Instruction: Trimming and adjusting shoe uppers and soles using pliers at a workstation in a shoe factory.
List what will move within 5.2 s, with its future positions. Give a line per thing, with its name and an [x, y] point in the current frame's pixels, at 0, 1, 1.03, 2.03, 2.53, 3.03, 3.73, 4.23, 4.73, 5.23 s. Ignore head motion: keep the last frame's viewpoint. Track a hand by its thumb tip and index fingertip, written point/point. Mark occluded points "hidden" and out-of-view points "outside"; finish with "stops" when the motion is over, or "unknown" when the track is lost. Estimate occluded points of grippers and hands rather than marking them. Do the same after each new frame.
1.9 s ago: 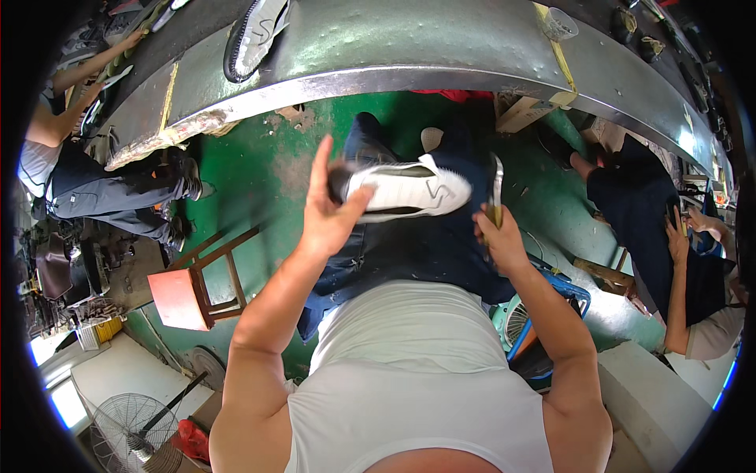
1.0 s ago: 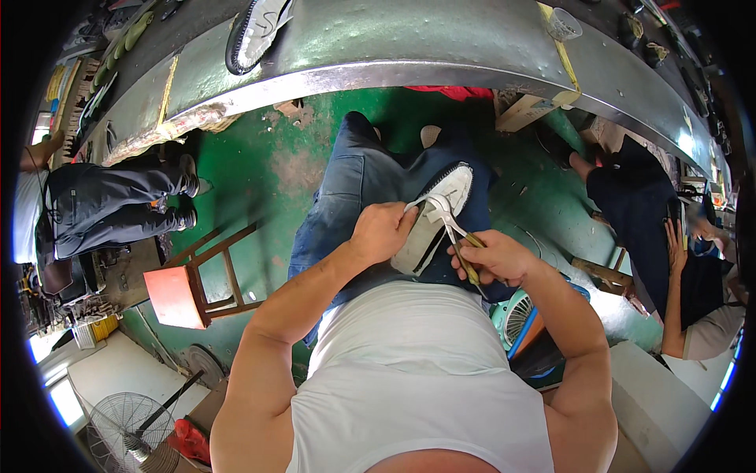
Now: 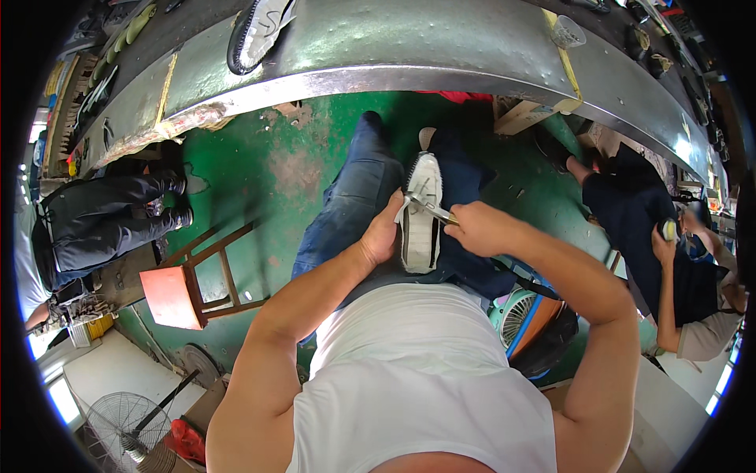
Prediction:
metal lasting pliers: [437, 212] [440, 184] [437, 183] [446, 245] [464, 245] [443, 242] [489, 225] [453, 238] [447, 238] [451, 229]
left hand: [400, 191]/[422, 196] [432, 195]/[423, 188] [433, 196]/[423, 188] [434, 206]/[422, 187] [431, 232]/[409, 197] [427, 258]/[405, 194] [392, 189]/[418, 168] [408, 216]/[412, 204] [413, 221]/[414, 203] [404, 210]/[407, 197]
right hand: [447, 229]/[459, 226] [448, 194]/[465, 197] [447, 195]/[463, 198] [461, 259]/[465, 247] [479, 263]/[486, 257] [452, 254]/[463, 249] [492, 226]/[477, 240] [464, 257]/[469, 248] [476, 257]/[472, 231] [473, 248]/[469, 222]

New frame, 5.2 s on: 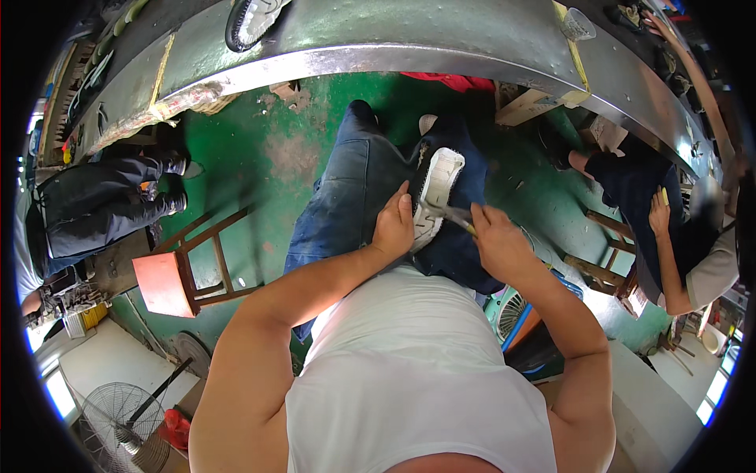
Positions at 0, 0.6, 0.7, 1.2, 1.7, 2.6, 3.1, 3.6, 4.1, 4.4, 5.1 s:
metal lasting pliers: [452, 216] [482, 199] [471, 181] [459, 209] [485, 213] [487, 211] [493, 197] [486, 218] [488, 202] [477, 174] [443, 200]
black shoe with white insole: [435, 197] [441, 193] [440, 192] [433, 199] outside outside stops
black shoe with white insole: hidden hidden hidden hidden outside outside outside [394, 94] [431, 204] [426, 201] [405, 203]
left hand: [404, 195]/[407, 182] [430, 213]/[439, 182] [432, 217]/[442, 185] [425, 216]/[409, 174] outside outside outside [388, 126]/[363, 64] [454, 185]/[437, 163] [441, 171]/[442, 161] [399, 161]/[404, 136]
right hand: [474, 237]/[471, 210] [487, 233]/[490, 222] [474, 211]/[481, 202] [467, 229]/[475, 229] [485, 227]/[480, 235] [489, 222]/[478, 230] [497, 203]/[482, 216] [488, 231]/[473, 241] [470, 220]/[476, 222] [451, 202]/[464, 185] [443, 229]/[431, 226]

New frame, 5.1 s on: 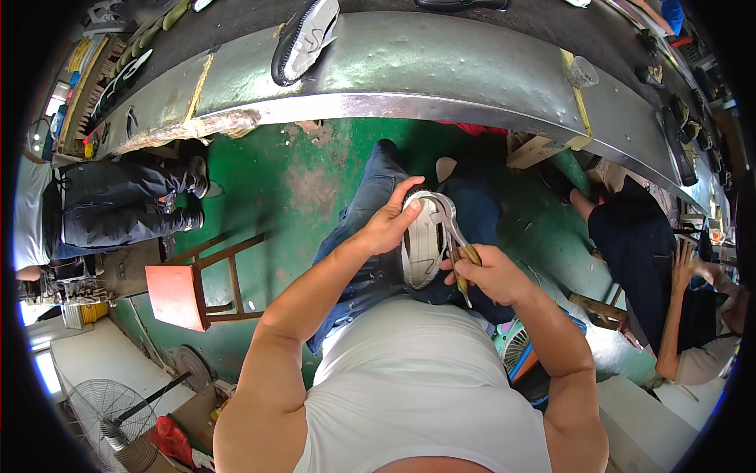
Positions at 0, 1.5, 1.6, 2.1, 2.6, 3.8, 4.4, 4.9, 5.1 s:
metal lasting pliers: [457, 239] [475, 215] [469, 216] [478, 213] [479, 232] [507, 219] [468, 223] [481, 239] [495, 273]
black shoe with white insole: [422, 240] [437, 240] [435, 239] [441, 240] [443, 242] [445, 248] [436, 239] [444, 244] [449, 246]
left hand: [419, 202]/[424, 179] [442, 203]/[446, 178] [443, 202]/[447, 177] [445, 226]/[453, 179] [452, 198]/[458, 185] [451, 281]/[455, 217] [438, 219]/[429, 184] [434, 243]/[432, 223] [425, 267]/[429, 225]
right hand: [456, 264]/[445, 262] [479, 233]/[478, 239] [473, 228]/[467, 235] [483, 234]/[484, 236] [477, 245]/[469, 247] [481, 256]/[483, 235] [449, 251]/[459, 235] [471, 261]/[472, 251] [490, 286]/[487, 279]

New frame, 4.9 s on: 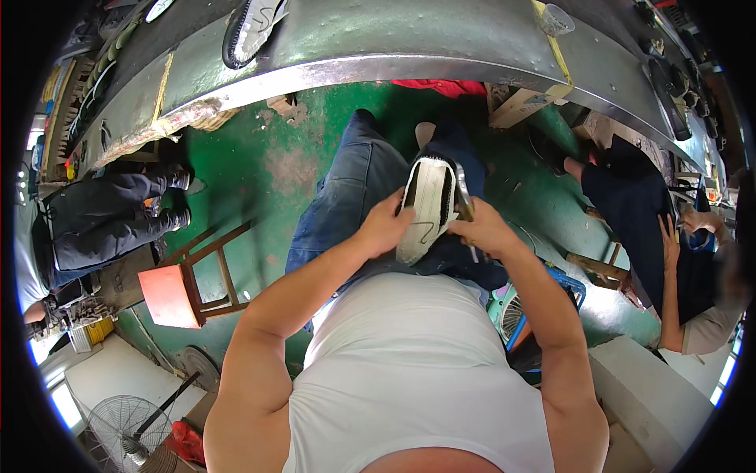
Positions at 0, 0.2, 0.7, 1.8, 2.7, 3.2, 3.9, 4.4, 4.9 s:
metal lasting pliers: [464, 201] [482, 237] [439, 229] [462, 176] [493, 220] [472, 225] [439, 209] stops
black shoe with white insole: [426, 209] [432, 211] [428, 211] [434, 197] [424, 178] [428, 208] [423, 210] [424, 200] [422, 200]
left hand: [414, 209]/[412, 188] [407, 236]/[408, 192] [404, 212]/[406, 197] [427, 221]/[437, 191] [400, 206]/[400, 145] [422, 222]/[423, 196] [401, 194]/[420, 195] [413, 191]/[405, 174] [413, 183]/[406, 174]
right hand: [455, 225]/[456, 214] [478, 250]/[475, 243] [462, 242]/[460, 229] [465, 197]/[472, 196] [480, 243]/[479, 232] [481, 250]/[479, 231] [452, 231]/[464, 227] [453, 225]/[462, 221] [434, 227]/[440, 235]

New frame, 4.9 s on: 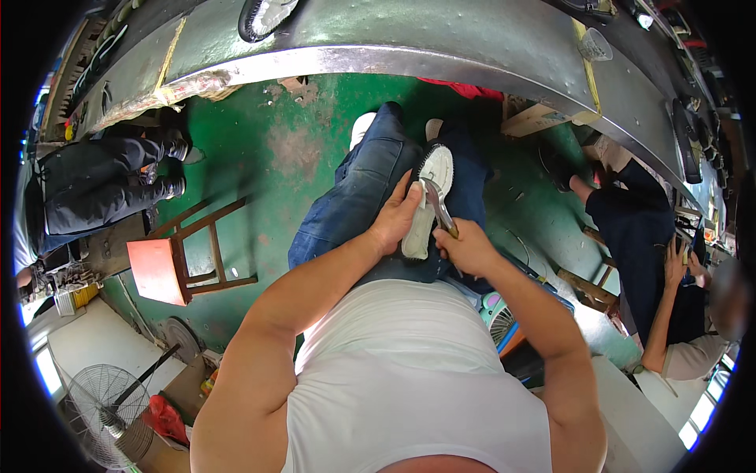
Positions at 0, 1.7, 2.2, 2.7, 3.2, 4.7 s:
metal lasting pliers: [442, 213] [435, 236] [449, 251] [449, 264] [469, 229] [475, 187]
black shoe with white insole: [428, 202] [425, 208] [433, 210] [434, 212] [424, 202] outside
left hand: [421, 184]/[414, 173] [436, 197]/[428, 185] [430, 227]/[412, 186] [425, 246]/[407, 192] [409, 231]/[408, 185] outside
right hand: [436, 232]/[442, 240] [448, 248]/[457, 240] [463, 267]/[474, 262] [466, 277]/[479, 270] [466, 245]/[466, 251] [481, 187]/[466, 204]

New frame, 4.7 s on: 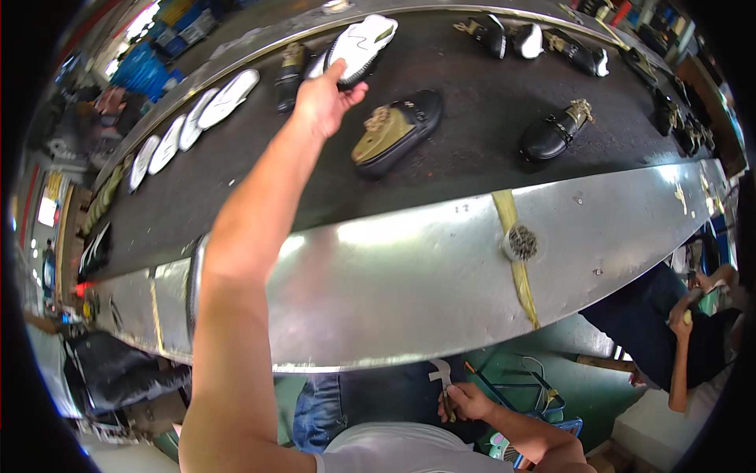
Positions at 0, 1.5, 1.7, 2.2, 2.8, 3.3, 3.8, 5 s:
metal lasting pliers: [445, 385] [415, 431] [409, 437] [412, 411] [416, 419] [461, 442] [467, 428] [422, 436]
black shoe with white insole: [359, 50] [382, 431] [385, 427] [390, 419] [389, 427] outside [407, 420] [412, 424]
left hand: [342, 66]/[352, 70] [378, 417]/[375, 389] [375, 410]/[376, 384] [381, 395]/[381, 375] [384, 410]/[380, 385] outside [404, 414]/[397, 402] [396, 434]/[401, 410]
right hand: [449, 387]/[440, 401] [417, 451]/[416, 442] [413, 452]/[405, 449] [412, 427]/[417, 430] [426, 441]/[429, 430] [466, 459]/[461, 456] [465, 448]/[464, 432] [448, 449]/[444, 435]

